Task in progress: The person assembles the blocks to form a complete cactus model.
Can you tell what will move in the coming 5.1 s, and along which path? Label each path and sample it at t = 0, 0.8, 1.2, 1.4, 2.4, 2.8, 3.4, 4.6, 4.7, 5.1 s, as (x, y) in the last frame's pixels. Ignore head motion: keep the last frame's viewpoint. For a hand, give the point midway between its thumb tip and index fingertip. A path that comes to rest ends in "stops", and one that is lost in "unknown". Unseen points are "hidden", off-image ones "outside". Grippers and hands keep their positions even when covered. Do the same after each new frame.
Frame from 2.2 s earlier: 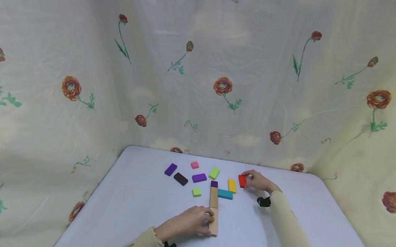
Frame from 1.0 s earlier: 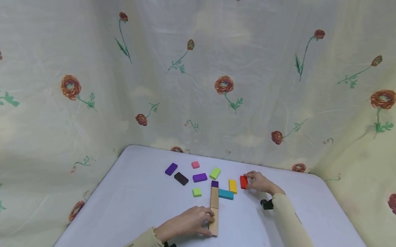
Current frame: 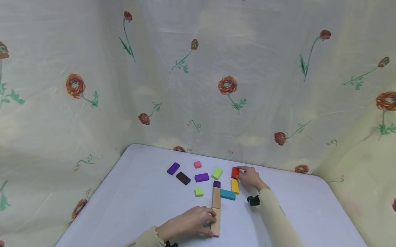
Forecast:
left hand: (219, 222) (219, 223) (219, 223) (219, 223) (219, 222) (219, 223) (223, 199) (220, 167) stops
right hand: (238, 169) (237, 170) (238, 172) (238, 171) (242, 173) (241, 175) (239, 177) stops

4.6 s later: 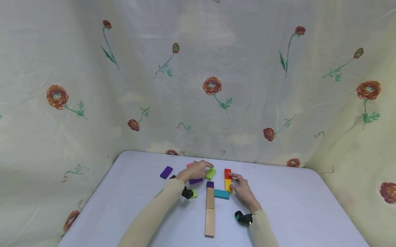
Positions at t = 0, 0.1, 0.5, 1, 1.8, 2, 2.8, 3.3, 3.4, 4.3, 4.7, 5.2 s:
left hand: (213, 167) (213, 168) (213, 169) (214, 169) (214, 172) (215, 172) (215, 173) (214, 169) (213, 167) (202, 174) stops

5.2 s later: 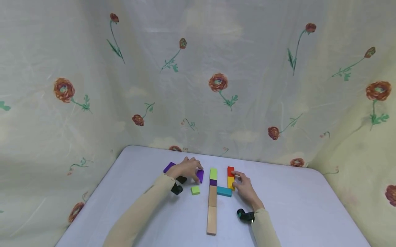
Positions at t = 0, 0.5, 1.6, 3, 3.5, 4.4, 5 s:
bright purple rectangular block: (200, 176) (202, 174) (212, 162) (215, 164) stops
left hand: (206, 172) (206, 173) (214, 162) (215, 167) (214, 168) (212, 168) (201, 183)

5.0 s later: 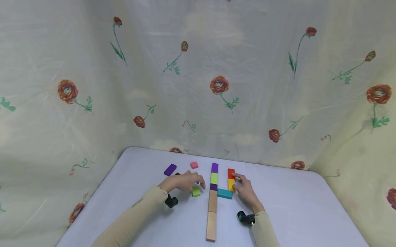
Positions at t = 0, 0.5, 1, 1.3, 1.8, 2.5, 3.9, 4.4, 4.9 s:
small lime green square block: (196, 192) (198, 191) (198, 189) (198, 190) (199, 189) (208, 163) (215, 160) stops
left hand: (202, 184) (203, 187) (203, 186) (201, 187) (202, 188) (211, 163) (218, 161) (218, 162) (215, 160)

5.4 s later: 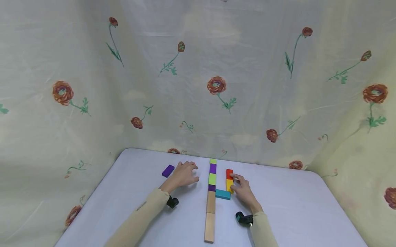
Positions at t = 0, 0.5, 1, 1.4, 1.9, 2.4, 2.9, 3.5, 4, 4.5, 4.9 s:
dark brown rectangular block: (177, 178) (177, 178) (179, 181) (181, 182) (181, 182) (185, 181) (193, 181) (202, 181) stops
left hand: (202, 170) (190, 177) (184, 177) (186, 179) (185, 178) (190, 177) (197, 177) (205, 177) (205, 176) (185, 167) (177, 166)

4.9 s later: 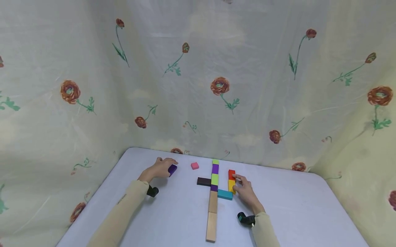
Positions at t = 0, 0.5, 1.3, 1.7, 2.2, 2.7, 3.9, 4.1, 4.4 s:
dark purple rectangular block: (172, 169) (172, 172) (184, 177) (191, 174) (197, 171) stops
left hand: (179, 165) (179, 169) (190, 173) (197, 170) (201, 167) (202, 167) (204, 168) (204, 168) (202, 163)

